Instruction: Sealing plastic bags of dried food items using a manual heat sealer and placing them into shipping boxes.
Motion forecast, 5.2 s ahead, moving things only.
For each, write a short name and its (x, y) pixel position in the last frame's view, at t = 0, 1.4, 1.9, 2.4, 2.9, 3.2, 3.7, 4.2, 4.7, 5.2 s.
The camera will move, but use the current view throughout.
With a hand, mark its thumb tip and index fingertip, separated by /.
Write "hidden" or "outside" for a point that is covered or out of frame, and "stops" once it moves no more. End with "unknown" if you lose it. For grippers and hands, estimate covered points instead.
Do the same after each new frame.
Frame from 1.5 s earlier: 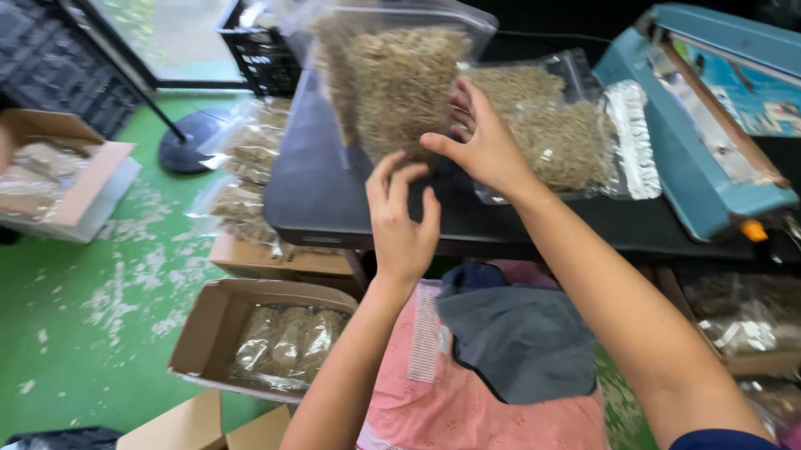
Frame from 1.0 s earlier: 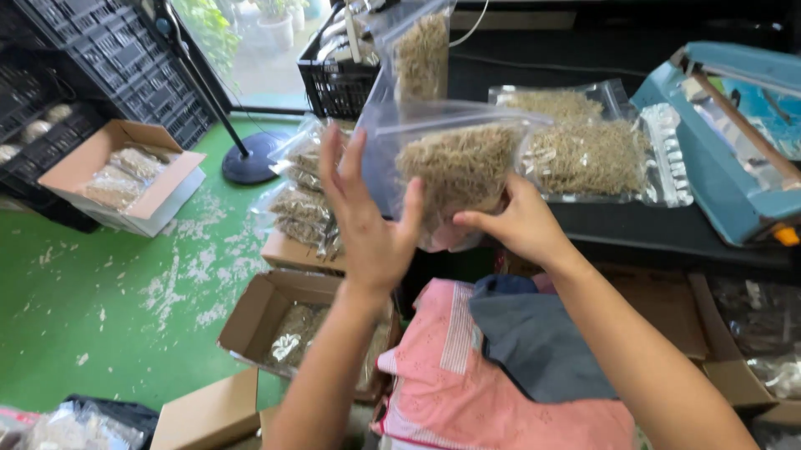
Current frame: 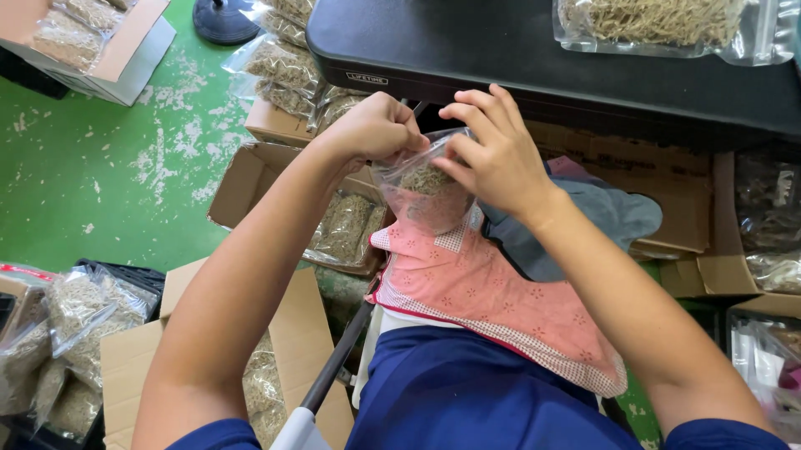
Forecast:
clear zip bag of dried shreds: (428, 188) (468, 155) (529, 158) (455, 188) (437, 156) (433, 175) (437, 163) (426, 163) (454, 172) (415, 190)
gray and yellow cloth: (588, 225) (588, 225) (570, 234) (518, 166) (480, 185) (478, 186) (502, 184) (491, 214) (441, 241) (456, 203)
left hand: (422, 146)/(422, 147) (446, 122)/(445, 130) (492, 129)/(490, 140) (472, 137)/(468, 144) (431, 120)/(438, 119) (425, 157)/(433, 127) (421, 134)/(421, 122) (400, 96)/(400, 88) (494, 112)/(499, 100) (421, 159)/(422, 153)
right hand: (429, 158)/(446, 147) (559, 164)/(559, 135) (661, 221)/(659, 223) (533, 212)/(545, 180) (446, 151)/(458, 133) (453, 146)/(452, 116) (469, 145)/(459, 107) (477, 181)/(466, 159) (434, 214)/(429, 213) (433, 161)/(430, 139)

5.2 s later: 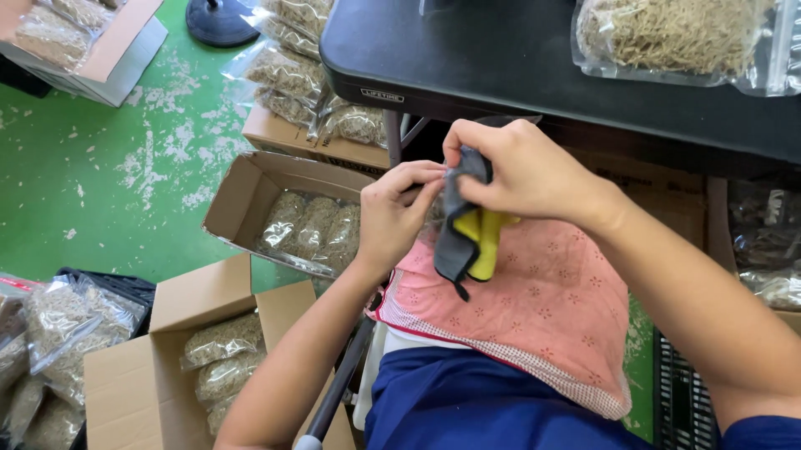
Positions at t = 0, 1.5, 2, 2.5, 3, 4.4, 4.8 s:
clear zip bag of dried shreds: (434, 212) (458, 178) (413, 262) (433, 266) (438, 269) (435, 267) (441, 271)
gray and yellow cloth: (469, 222) (550, 237) stops
left hand: (442, 182)/(443, 176) (431, 199)/(430, 202) (500, 279)/(492, 267) (450, 310)/(476, 259) (457, 306)/(485, 255) (461, 309)/(483, 255) (472, 301)/(490, 253)
right hand: (457, 185)/(456, 164) (546, 187)/(530, 188) (480, 251)/(470, 236) (476, 253)/(467, 239) (501, 276)/(496, 272) (446, 220)/(456, 223) (451, 208)/(459, 213)

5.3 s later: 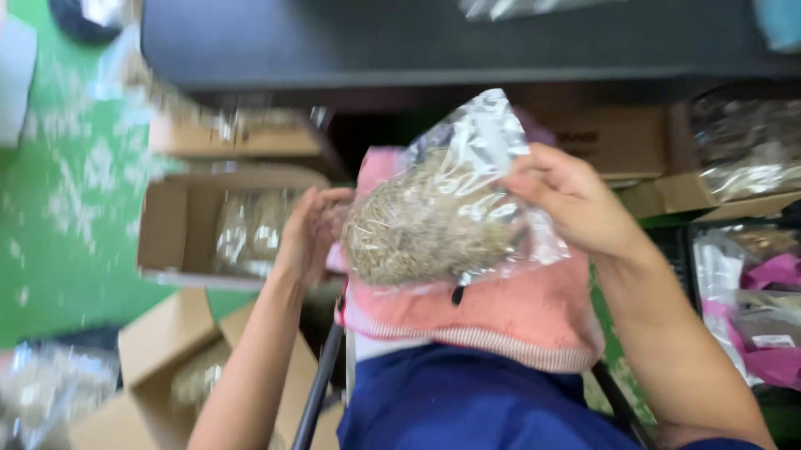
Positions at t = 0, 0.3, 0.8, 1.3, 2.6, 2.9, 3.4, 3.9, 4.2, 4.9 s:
clear zip bag of dried shreds: (438, 215) (594, 94) outside outside outside outside outside outside outside outside
blue manual heat sealer: (781, 22) (781, 22) outside outside outside outside outside outside outside outside
left hand: (319, 197)/(352, 193) (488, 95)/(473, 38) outside outside outside outside outside outside outside outside
right hand: (511, 185)/(510, 185) outside outside outside outside outside outside outside outside outside

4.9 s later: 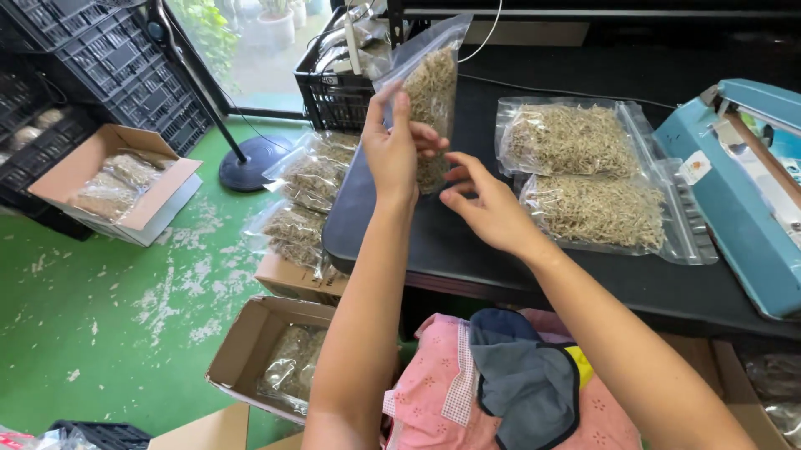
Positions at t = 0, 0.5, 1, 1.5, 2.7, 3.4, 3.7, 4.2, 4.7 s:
clear zip bag of dried shreds: (425, 106) (461, 263) (464, 409) (425, 390) (446, 375) (461, 350) (486, 321) (457, 317) (434, 353)
gray and yellow cloth: (532, 387) (532, 387) (532, 387) (532, 387) (532, 387) (594, 380) (470, 417) (466, 399) (474, 396)
left hand: (403, 97)/(392, 86) (441, 353)/(451, 344) (452, 394)/(450, 348) (418, 361)/(426, 365) (419, 338)/(423, 350) (448, 337)/(441, 350) (464, 332)/(456, 341) (436, 346)/(440, 347) (429, 346)/(428, 346)
right hand: (447, 194)/(451, 155) (544, 346)/(501, 317) (461, 388)/(459, 391) (428, 369)/(432, 350) (478, 405)/(482, 391) (677, 370)/(643, 345) (471, 417)/(485, 411) (452, 359)/(463, 352) (461, 352)/(458, 337)

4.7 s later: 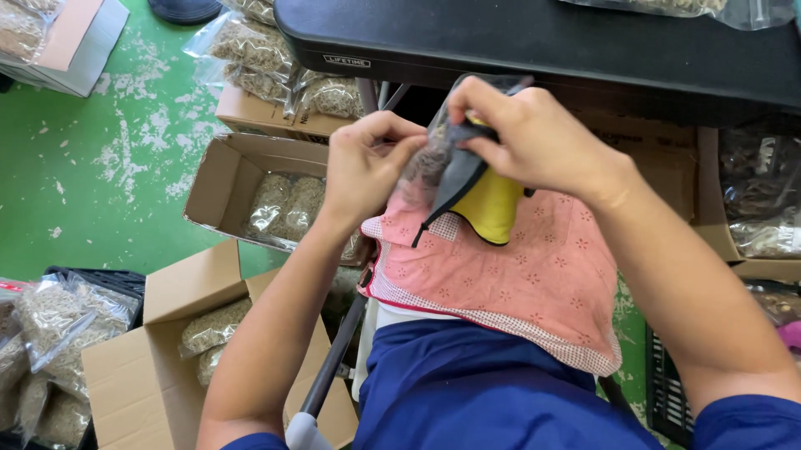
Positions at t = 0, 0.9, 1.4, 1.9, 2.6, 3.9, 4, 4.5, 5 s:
clear zip bag of dried shreds: (429, 156) (455, 172) (438, 159) (432, 167) (464, 169) (474, 152) (467, 152) (408, 240) (417, 235)
gray and yellow cloth: (476, 188) (453, 263) (470, 187) (486, 189) (537, 189) (545, 196) stops
left hand: (424, 138)/(424, 137) (490, 103)/(487, 99) (444, 152)/(445, 136) (407, 143)/(409, 133) (410, 149)/(413, 149) (451, 167)/(445, 137) (465, 172)/(459, 129) (435, 181)/(430, 180) (441, 266)/(456, 220)
right hand: (463, 142)/(461, 119) (460, 233)/(455, 231) (471, 142)/(459, 125) (476, 158)/(468, 123) (582, 162)/(551, 125) (528, 148)/(513, 94) (506, 157)/(497, 122) (467, 199)/(459, 199) (471, 223)/(465, 219)

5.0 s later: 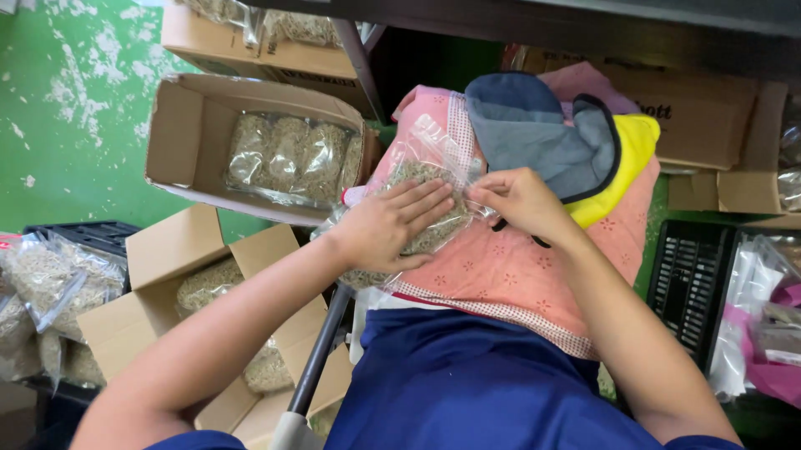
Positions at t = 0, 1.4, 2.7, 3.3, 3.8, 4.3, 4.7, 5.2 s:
clear zip bag of dried shreds: (407, 212) (420, 204) (428, 203) outside outside outside outside outside
left hand: (434, 256)/(454, 200) (442, 254)/(467, 184) (444, 220)/(435, 156) (644, 36)/outside outside outside outside outside
right hand: (472, 193)/(466, 186) (464, 174)/(471, 172) (450, 162)/(464, 169) outside unknown

